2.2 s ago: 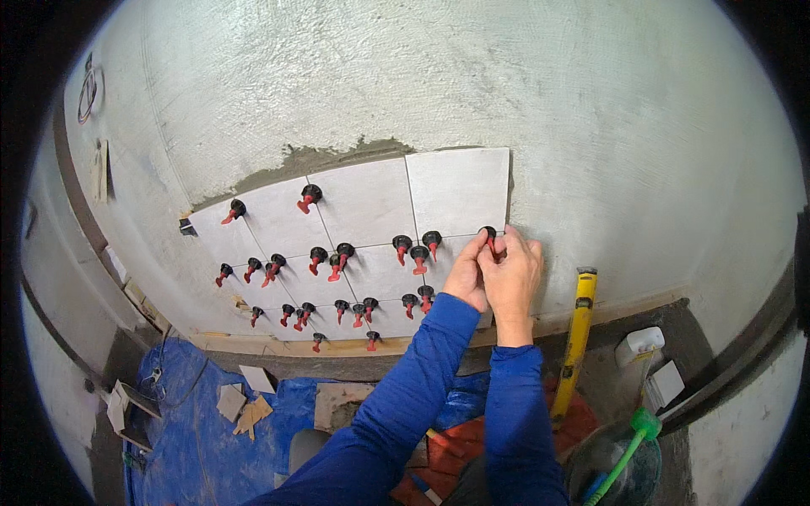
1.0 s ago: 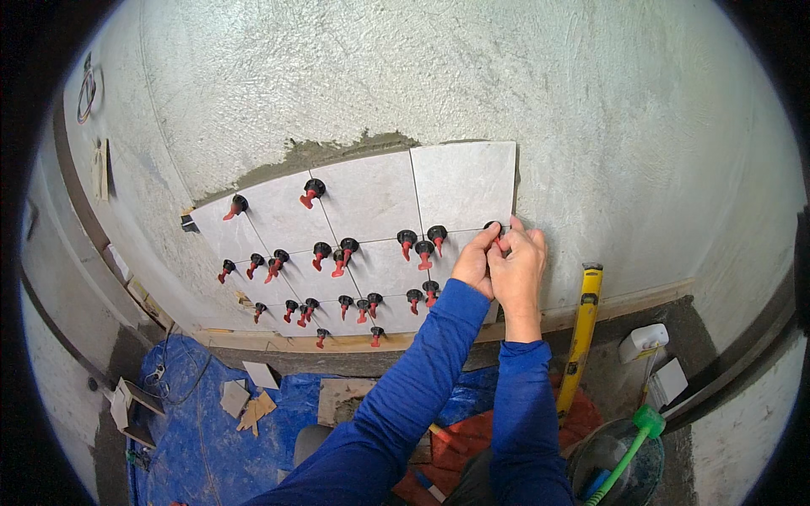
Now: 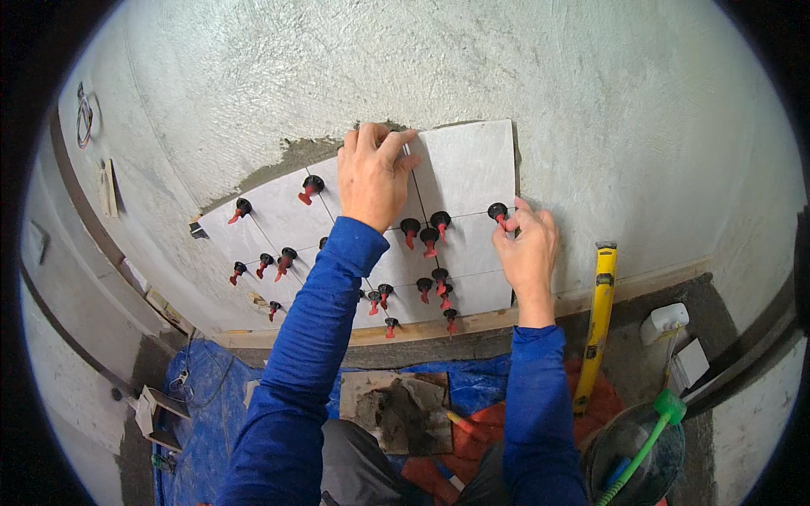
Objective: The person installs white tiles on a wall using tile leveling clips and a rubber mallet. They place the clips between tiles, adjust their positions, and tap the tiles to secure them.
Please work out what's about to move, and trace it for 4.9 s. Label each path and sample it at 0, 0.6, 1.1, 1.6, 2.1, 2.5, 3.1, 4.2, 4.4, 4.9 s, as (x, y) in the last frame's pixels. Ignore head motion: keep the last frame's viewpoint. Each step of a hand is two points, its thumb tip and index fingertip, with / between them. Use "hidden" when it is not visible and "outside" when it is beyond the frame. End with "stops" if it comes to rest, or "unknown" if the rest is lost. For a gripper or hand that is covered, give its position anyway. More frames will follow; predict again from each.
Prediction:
left hand: (411, 160)/(410, 135) (411, 163)/(410, 135) (411, 163)/(409, 134) (501, 155)/(505, 119) (511, 134)/(501, 127) (501, 178)/(499, 157) (492, 203)/(508, 210) (412, 232)/(405, 218) (408, 166)/(407, 135) (416, 163)/(420, 132)
right hand: (501, 229)/(510, 231) (495, 231)/(517, 207) (492, 231)/(517, 205) (494, 231)/(520, 198) (496, 229)/(521, 201) (496, 226)/(505, 222) (495, 227)/(504, 231) (488, 227)/(498, 218) (454, 235)/(466, 223) (444, 234)/(456, 233)

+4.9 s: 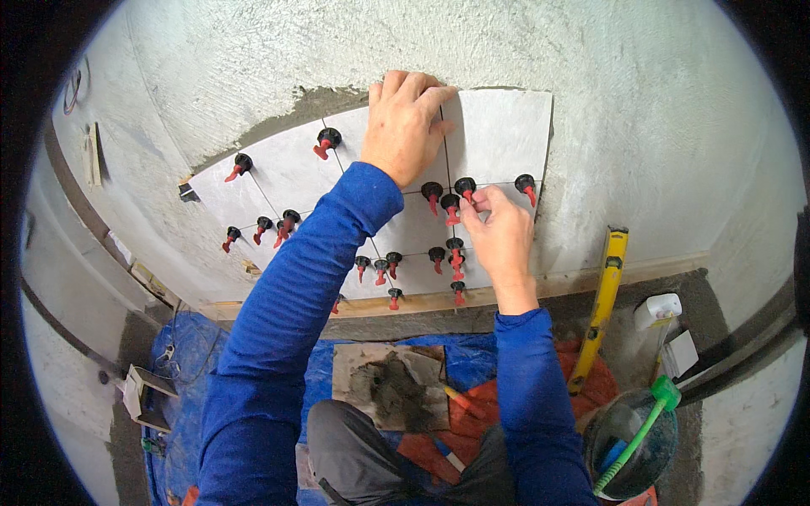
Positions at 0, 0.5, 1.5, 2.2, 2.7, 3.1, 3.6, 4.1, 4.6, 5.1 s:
left hand: (443, 124)/(453, 92) (448, 157)/(467, 128) (464, 209)/(484, 212) (476, 207)/(476, 196) (476, 207)/(477, 195) (475, 206)/(476, 196) (455, 219)/(470, 220) (443, 194)/(465, 180) (446, 196)/(468, 184) (454, 196)/(456, 192)
right hand: (466, 202)/(477, 202) (461, 205)/(477, 200) (482, 185)/(489, 202) (477, 188)/(476, 198) (481, 185)/(475, 193) (480, 190)/(473, 196) (484, 191)/(480, 207) (459, 208)/(468, 200) (457, 212)/(459, 204) (457, 211)/(463, 209)

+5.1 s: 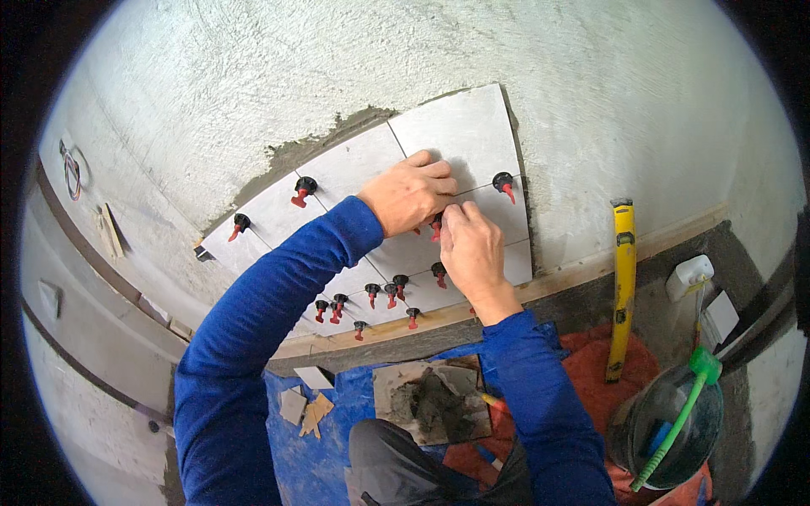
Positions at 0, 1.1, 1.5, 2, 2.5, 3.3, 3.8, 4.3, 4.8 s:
green rubber mallet: (688, 404) (688, 404) (688, 404) (688, 404) (688, 404) (705, 367) (402, 97) (383, 100) (392, 94)
left hand: (437, 211)/(439, 207) (396, 129)/(401, 118) (395, 133)/(388, 117) (400, 235)/(399, 226) (455, 399)/(447, 396) (434, 299)/(431, 277) (453, 182)/(428, 146) (443, 189)/(426, 151) (443, 189)/(427, 152)
right hand: (445, 225)/(449, 221) (504, 199)/(508, 185) (527, 196)/(531, 185) (543, 190)/(548, 179) (556, 193)/(559, 188) (686, 392)/(702, 376) (554, 142)/(505, 79) (532, 103)/(469, 63) (534, 98)/(475, 61)

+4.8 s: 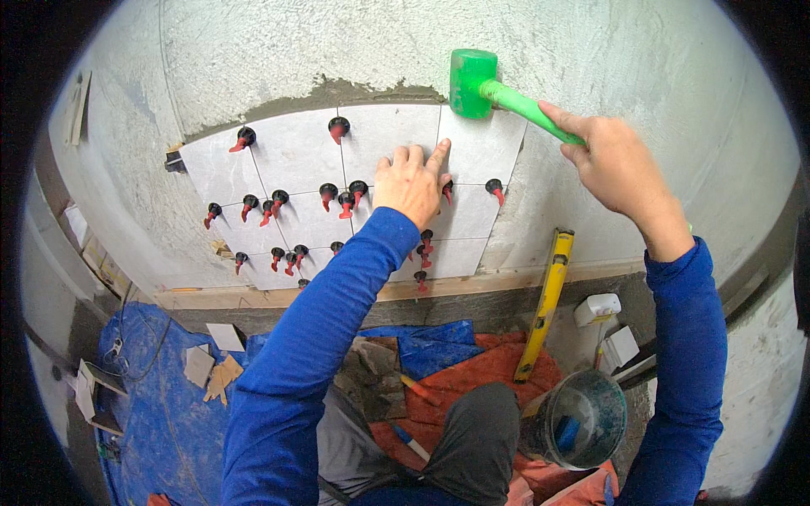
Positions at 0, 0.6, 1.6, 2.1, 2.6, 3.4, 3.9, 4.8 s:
green rubber mallet: (519, 105) (515, 100) (543, 112) (552, 96) (545, 102) (539, 120) (542, 257) (532, 251)
left hand: (446, 176)/(445, 141) (439, 165)/(441, 134) (436, 122)/(441, 104) (436, 123)/(440, 102) (431, 121)/(438, 105) (433, 124)/(436, 106) (436, 124)/(434, 101) (442, 122)/(437, 101)
right hand: (570, 145)/(544, 103) (567, 137)/(540, 102) (585, 155)/(569, 116) (591, 144)/(574, 100) (582, 158)/(564, 114) (575, 175)/(566, 129) (531, 287)/(544, 265) (524, 287)/(535, 262)

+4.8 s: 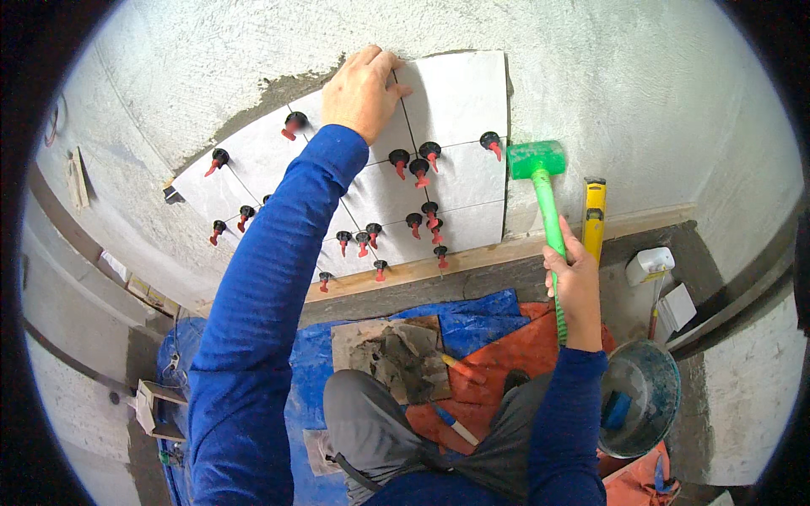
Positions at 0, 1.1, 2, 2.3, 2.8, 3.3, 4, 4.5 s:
green rubber mallet: (548, 209) (552, 207) (553, 191) (564, 183) (571, 143) (571, 190) (556, 205) (549, 209)
right hand: (548, 252)/(558, 221) (549, 254)/(560, 221) (551, 237)/(563, 205) (558, 235)/(575, 200) (580, 206)/(595, 166) (563, 229)/(581, 200) (552, 249)/(564, 215) (550, 254)/(561, 220)

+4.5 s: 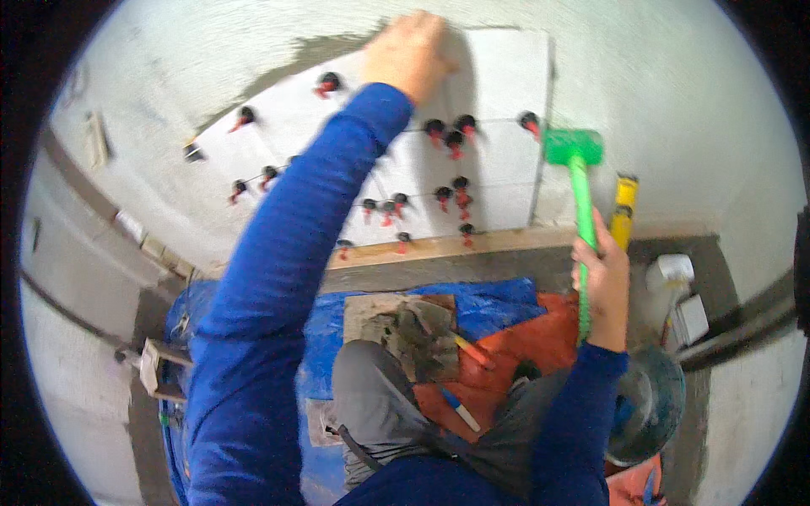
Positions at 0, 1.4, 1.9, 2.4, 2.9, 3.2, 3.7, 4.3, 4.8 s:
green rubber mallet: (581, 197) (619, 283) (613, 282) (614, 283) (636, 274) (555, 243) (287, 239) (248, 251) (251, 251)
left hand: (452, 61)/(438, 36) (260, 206)/(255, 204) (268, 196)/(269, 198) (260, 205)/(261, 206) (262, 198)/(262, 199) (273, 196)/(272, 197) (273, 196)/(271, 195) (232, 239)/(242, 230) (191, 257)/(200, 245)
right hand: (578, 243)/(591, 211) (632, 288)/(619, 298) (626, 290)/(614, 292) (627, 290)/(616, 291) (634, 293)/(642, 276) (524, 288)/(562, 236) (311, 288)/(295, 238) (253, 274)/(257, 254) (247, 272)/(251, 261)

